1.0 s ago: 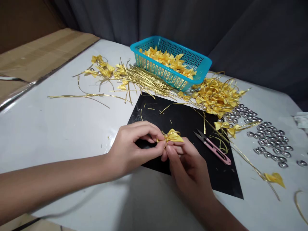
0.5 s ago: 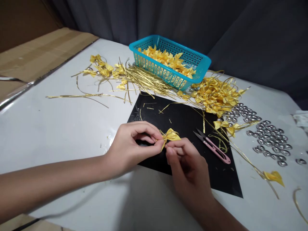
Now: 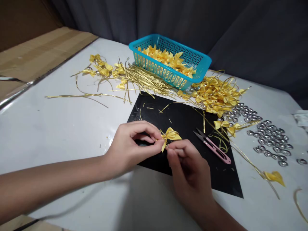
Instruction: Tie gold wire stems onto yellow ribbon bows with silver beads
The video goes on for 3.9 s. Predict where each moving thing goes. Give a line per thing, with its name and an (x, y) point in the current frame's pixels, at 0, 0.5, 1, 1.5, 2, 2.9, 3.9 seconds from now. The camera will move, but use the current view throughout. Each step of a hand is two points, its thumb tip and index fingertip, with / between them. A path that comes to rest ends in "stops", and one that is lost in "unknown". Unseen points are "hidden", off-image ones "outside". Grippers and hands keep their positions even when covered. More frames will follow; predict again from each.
left hand: (162, 141)/(162, 142) (163, 141)/(163, 143) (165, 140)/(163, 140) (164, 141)/(163, 141) (164, 141)/(164, 142) (165, 140)/(164, 143) (167, 136)/(166, 140)

